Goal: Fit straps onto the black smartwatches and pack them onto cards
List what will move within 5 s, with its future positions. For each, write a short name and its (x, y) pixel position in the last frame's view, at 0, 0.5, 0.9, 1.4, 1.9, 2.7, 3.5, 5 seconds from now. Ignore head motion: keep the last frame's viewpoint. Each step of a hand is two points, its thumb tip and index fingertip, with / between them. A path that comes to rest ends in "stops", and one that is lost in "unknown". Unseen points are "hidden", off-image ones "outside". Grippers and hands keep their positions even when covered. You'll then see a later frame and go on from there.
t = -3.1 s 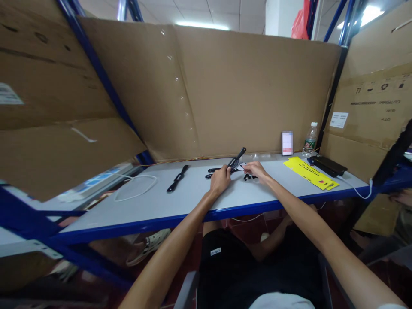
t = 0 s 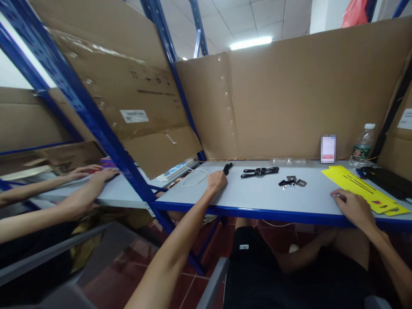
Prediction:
black smartwatch with strap: (259, 173) (257, 174) (267, 174) (272, 171) stops
left hand: (224, 175)/(221, 177) (253, 175)/(253, 174) (261, 179)/(261, 175) (267, 179)/(269, 173) (266, 179)/(269, 173) stops
right hand: (333, 195)/(331, 195) (336, 197)/(331, 196) (300, 183)/(297, 182) (274, 176)/(276, 178) (276, 177)/(278, 180) (277, 172)/(274, 172) (280, 171)/(274, 169) (284, 169)/(276, 168)

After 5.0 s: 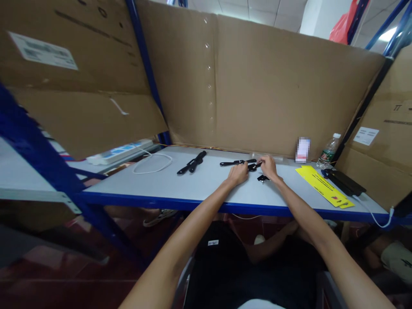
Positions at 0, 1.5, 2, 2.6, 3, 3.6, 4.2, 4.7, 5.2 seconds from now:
right hand: (263, 165)/(255, 163) (254, 168)/(254, 168) (257, 171)/(252, 168) (258, 166)/(254, 162) (253, 165)/(255, 168) (258, 167)/(252, 166) (256, 166)/(254, 167) (255, 167)/(253, 168) (254, 169)/(252, 169)

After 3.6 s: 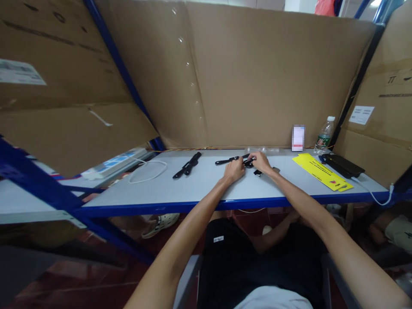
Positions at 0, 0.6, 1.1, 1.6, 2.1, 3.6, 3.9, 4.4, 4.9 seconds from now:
black smartwatch with strap: (248, 162) (248, 162) (247, 162) (246, 161) (247, 162) (199, 159) (200, 161) (203, 158) (199, 163)
left hand: (242, 165)/(243, 163) (242, 166)/(243, 163) (242, 166)/(243, 163) (242, 165)/(243, 163) (241, 165)/(242, 163) (196, 162)/(194, 162) (197, 165)/(193, 164) (203, 163)/(201, 159) (227, 162)/(229, 161)
right hand: (254, 161)/(249, 160) (252, 160)/(251, 161) (252, 162)/(250, 163) (250, 164)/(249, 164) (255, 165)/(251, 167) (265, 150)/(265, 155) (266, 150)/(266, 155) (266, 152)/(266, 157) (264, 153)/(264, 158)

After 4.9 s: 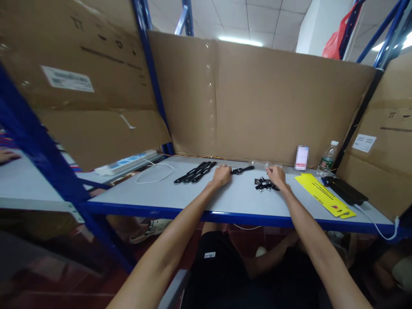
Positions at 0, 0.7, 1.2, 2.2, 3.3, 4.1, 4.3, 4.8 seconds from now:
black smartwatch with strap: (238, 171) (237, 173) (245, 176) stops
left hand: (229, 174)/(231, 172) (230, 178)/(232, 175) (237, 181)/(241, 177) (242, 179)/(240, 179) stops
right hand: (267, 168)/(267, 174) (261, 176)/(259, 177) (250, 180)/(249, 178) (249, 181)/(250, 180) (248, 180)/(249, 179) (250, 179)/(247, 180) (253, 176)/(249, 179) (254, 178)/(249, 177)

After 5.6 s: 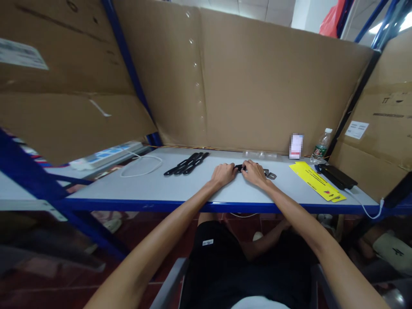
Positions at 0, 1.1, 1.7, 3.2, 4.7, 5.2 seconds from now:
right hand: (243, 170)/(243, 166) (247, 166)/(243, 167) (244, 170)/(243, 168) (243, 170)/(240, 168) outside unknown

